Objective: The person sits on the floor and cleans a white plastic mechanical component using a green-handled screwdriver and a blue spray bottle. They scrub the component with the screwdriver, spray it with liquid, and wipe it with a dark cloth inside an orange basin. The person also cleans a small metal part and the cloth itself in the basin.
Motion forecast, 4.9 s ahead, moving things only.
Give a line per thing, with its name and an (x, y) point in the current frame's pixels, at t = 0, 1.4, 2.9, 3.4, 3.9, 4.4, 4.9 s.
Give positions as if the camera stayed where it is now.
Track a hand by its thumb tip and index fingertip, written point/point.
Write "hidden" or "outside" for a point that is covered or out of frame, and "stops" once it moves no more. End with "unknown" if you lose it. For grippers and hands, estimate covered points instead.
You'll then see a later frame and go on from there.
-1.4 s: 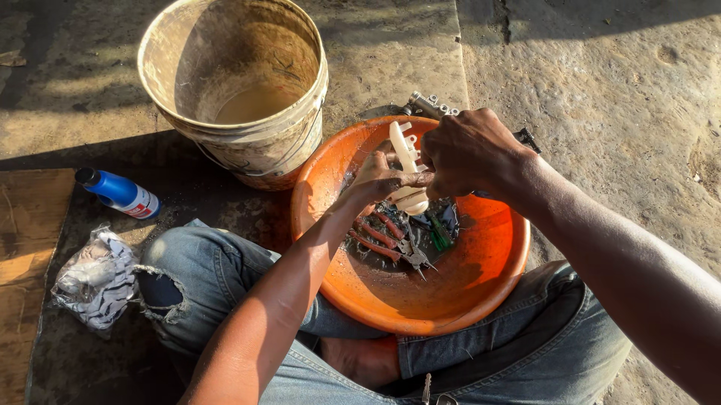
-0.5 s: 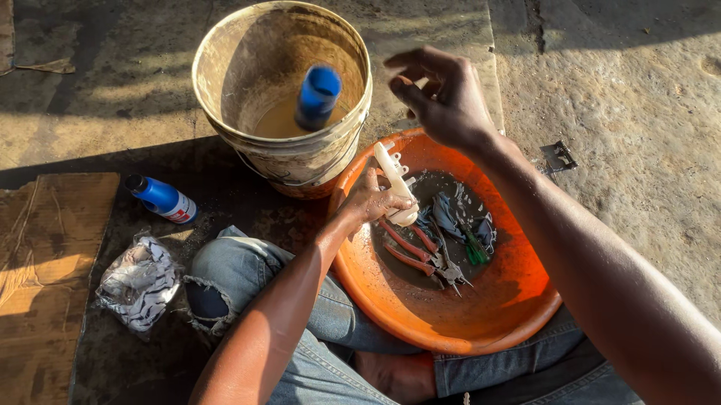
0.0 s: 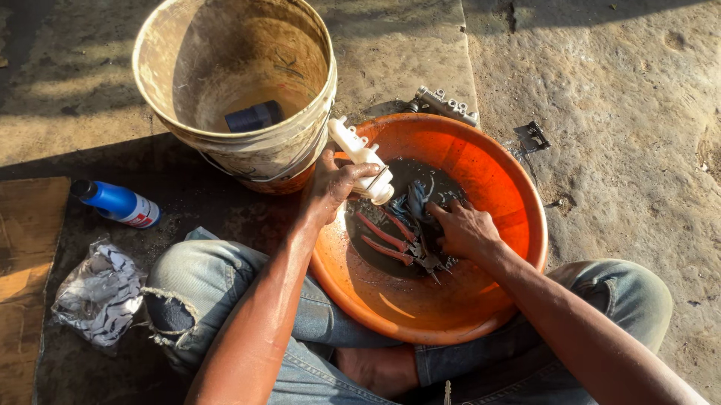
white plastic reservoir: (365, 165) (365, 159) (380, 163) (380, 162) (383, 163) (383, 177) (376, 173)
green-handled screwdriver: (459, 234) (459, 234) (435, 167) (438, 168) (446, 166) (457, 159) (448, 166)
left hand: (374, 166)/(358, 147) (374, 166)/(363, 135) (400, 166)/(384, 140) (399, 169)/(383, 142) (399, 169)/(383, 140) (404, 163)/(386, 152) (391, 151)/(376, 152)
right hand: (440, 244)/(430, 207) (400, 275)/(400, 235) (426, 171)/(429, 169) (425, 174)/(429, 172) (433, 174)/(436, 172) (442, 160)/(447, 157) (432, 171)/(437, 168)

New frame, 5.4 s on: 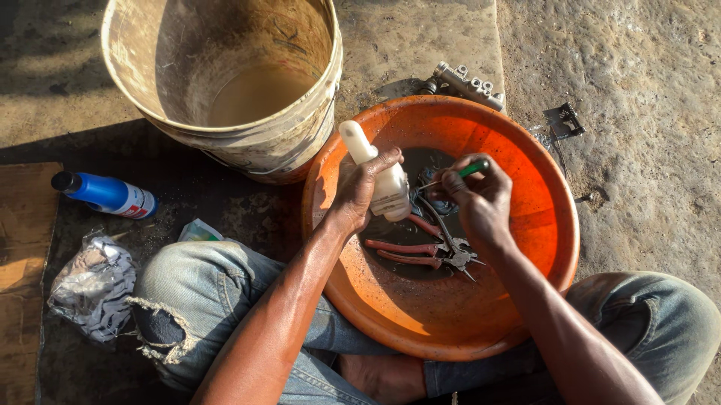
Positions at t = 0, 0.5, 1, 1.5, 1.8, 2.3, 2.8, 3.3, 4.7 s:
white plastic reservoir: (381, 177) (392, 189) (381, 185) (407, 195) (391, 185) (402, 208) (393, 189) stops
green-handled screwdriver: (466, 170) (445, 177) (448, 179) (450, 182) (462, 183) (487, 167) (466, 191) (462, 190) (457, 182)
dark wet cloth: (431, 191) (431, 191) (431, 191) (436, 206) (439, 214) (454, 228) (450, 226) (447, 207) (439, 214)
left hand: (396, 156)/(396, 158) (411, 178)/(403, 163) (392, 156)/(393, 171) (421, 182)/(421, 185) (403, 171)/(402, 174) (421, 204)/(417, 189) (393, 170)/(394, 146) (400, 170)/(399, 162) (409, 174)/(405, 163)
right hand: (450, 173)/(454, 170) (440, 185)/(440, 178) (454, 211)/(458, 207) (432, 179)/(443, 182) (441, 187)/(451, 188) (469, 175)/(489, 167) (441, 214)/(457, 197) (420, 198)/(448, 190) (420, 191)/(445, 185)

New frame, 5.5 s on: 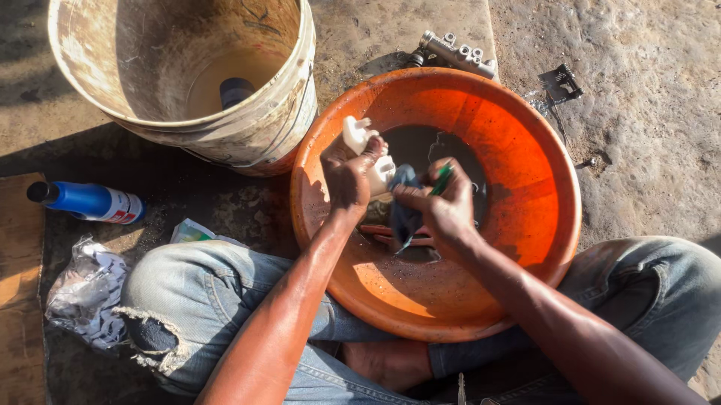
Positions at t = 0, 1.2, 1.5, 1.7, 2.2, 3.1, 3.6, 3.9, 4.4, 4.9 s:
white plastic reservoir: (372, 158) (370, 173) (362, 169) (375, 170) (369, 168) (386, 170) (378, 174) (387, 193) (387, 208) (397, 217)
green-handled screwdriver: (442, 179) (474, 148) (419, 208) (429, 185) (459, 158) (434, 178) (474, 162) (466, 173) (457, 175) (438, 168)
dark wet cloth: (406, 202) (434, 182) (396, 185) (411, 171) (421, 175) (416, 207) (444, 200) (438, 208) (425, 194) (412, 185)
left hand: (376, 139)/(370, 123) (347, 132)/(372, 146) (332, 139)/(362, 147) (346, 139)/(374, 146) (334, 129)/(359, 143) (386, 130)/(389, 136) (351, 127)/(377, 138) (375, 143)/(395, 132) (384, 156)/(403, 159) (394, 161)/(404, 179)
right hand: (402, 187)/(433, 175) (436, 162)/(461, 157) (396, 201)/(415, 195) (415, 183)/(426, 181) (424, 171)/(444, 164) (424, 203)/(439, 195) (472, 163)/(476, 162) (447, 175)/(468, 178) (425, 199)/(451, 190) (409, 184)/(430, 175)

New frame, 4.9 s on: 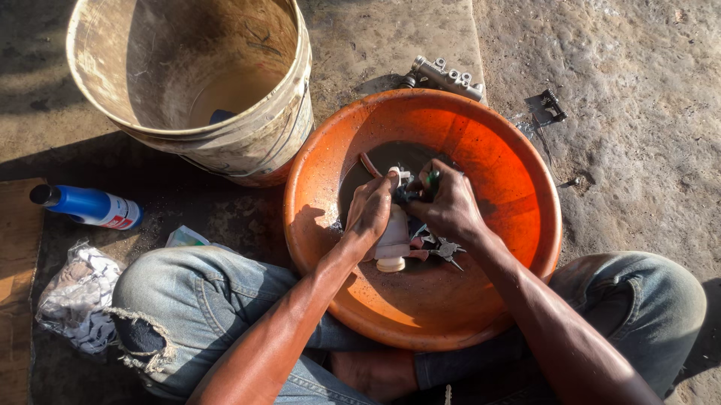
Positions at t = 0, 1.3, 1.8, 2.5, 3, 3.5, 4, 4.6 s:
white plastic reservoir: (393, 227) (365, 192) (360, 188) (360, 191) (367, 194) (372, 197) (370, 196) (376, 202)
green-handled screwdriver: (433, 180) hidden hidden hidden (456, 236) stops
dark wet cloth: (408, 196) (456, 260) stops
red-handled needle-nose pliers: (428, 244) (412, 250) (362, 254) stops
red-handled combination pliers: (416, 254) (402, 257) (399, 224) stops
left hand: (391, 174)/(401, 191) (354, 140)/(373, 141) (349, 134)/(368, 137) (348, 137)/(368, 151) (355, 142)/(375, 140) (361, 147)/(379, 152) (361, 144)/(380, 152) (368, 148)/(404, 162)
right hand: (405, 195)/(426, 187) (436, 247)/(447, 246) (449, 224)/(442, 195) (446, 223)/(443, 217) (435, 210)/(446, 187) (420, 216)/(416, 206) (434, 186)/(428, 182) (434, 172)/(427, 170)

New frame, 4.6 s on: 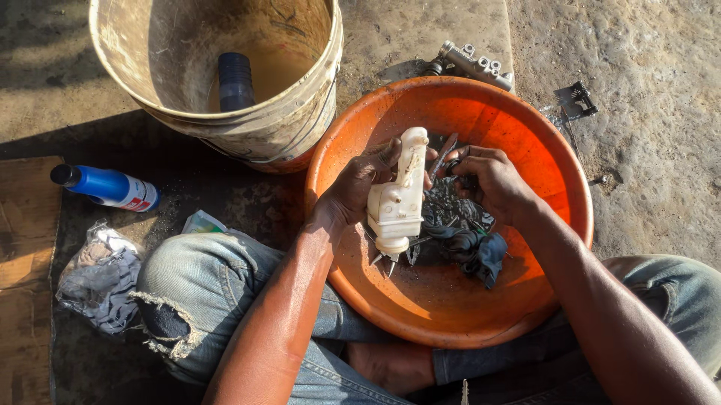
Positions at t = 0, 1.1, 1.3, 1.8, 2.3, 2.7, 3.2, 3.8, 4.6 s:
white plastic reservoir: (400, 196) (399, 193) (397, 196) (396, 196) (401, 186) (386, 192) (396, 208) (404, 212) (404, 223)
black rubber seal: (454, 164) (418, 182) (414, 186) (413, 189) (416, 192) (399, 180) (407, 195) (419, 204) (426, 219)
black rubber seal: hidden hidden hidden hidden hidden hidden (449, 160) (429, 158) (431, 171)
left hand: (396, 140)/(430, 155) (392, 140)/(413, 143) (393, 142)/(416, 151) (395, 142)/(416, 156) (401, 157)/(400, 150) (377, 142)/(396, 146) (398, 151)/(416, 161) (413, 156)/(403, 162) (428, 181)/(408, 164)
right hand: (457, 167)/(449, 164) (425, 181)/(416, 170) (417, 185)/(412, 173) (419, 200)/(411, 180) (417, 199)/(415, 184) (430, 202)/(420, 167) (445, 174)/(435, 151) (436, 162)/(423, 148) (426, 185)/(431, 167)

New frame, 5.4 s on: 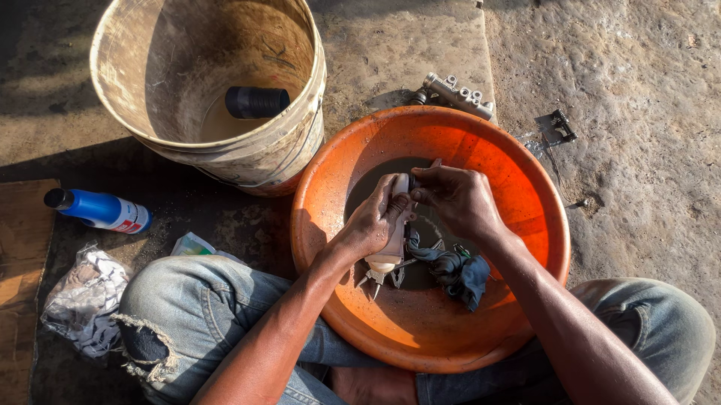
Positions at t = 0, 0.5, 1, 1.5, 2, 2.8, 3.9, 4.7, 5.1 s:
white plastic reservoir: (391, 234) (400, 240) (383, 227) (377, 216) (450, 164) (451, 183) (441, 178) (439, 184) (435, 191)
blue plastic cup: (257, 102) (257, 102) (257, 102) (257, 102) (257, 102) (257, 102) hidden (384, 98) (421, 179)
black rubber seal: hidden hidden (384, 224) (392, 204) hidden hidden hidden hidden hidden
black rubber seal: (412, 181) (420, 190) (395, 172) (378, 164) (418, 159) (490, 149) hidden hidden hidden
left hand: (405, 197)/(407, 182) (412, 212)/(411, 187) (377, 170)/(400, 186) (383, 173)/(373, 175) (354, 145)/(357, 155) (380, 173)/(376, 166) (273, 172)/(284, 151) (395, 135)/(376, 100) (397, 201)/(428, 149)
right hand: (415, 196)/(414, 173) (422, 197)/(425, 188) (451, 218)/(459, 205) (404, 231)/(409, 192) (435, 185)/(451, 163) (448, 188)/(467, 176) (447, 172)/(445, 190) (463, 160)/(436, 198) (462, 174)/(429, 201)

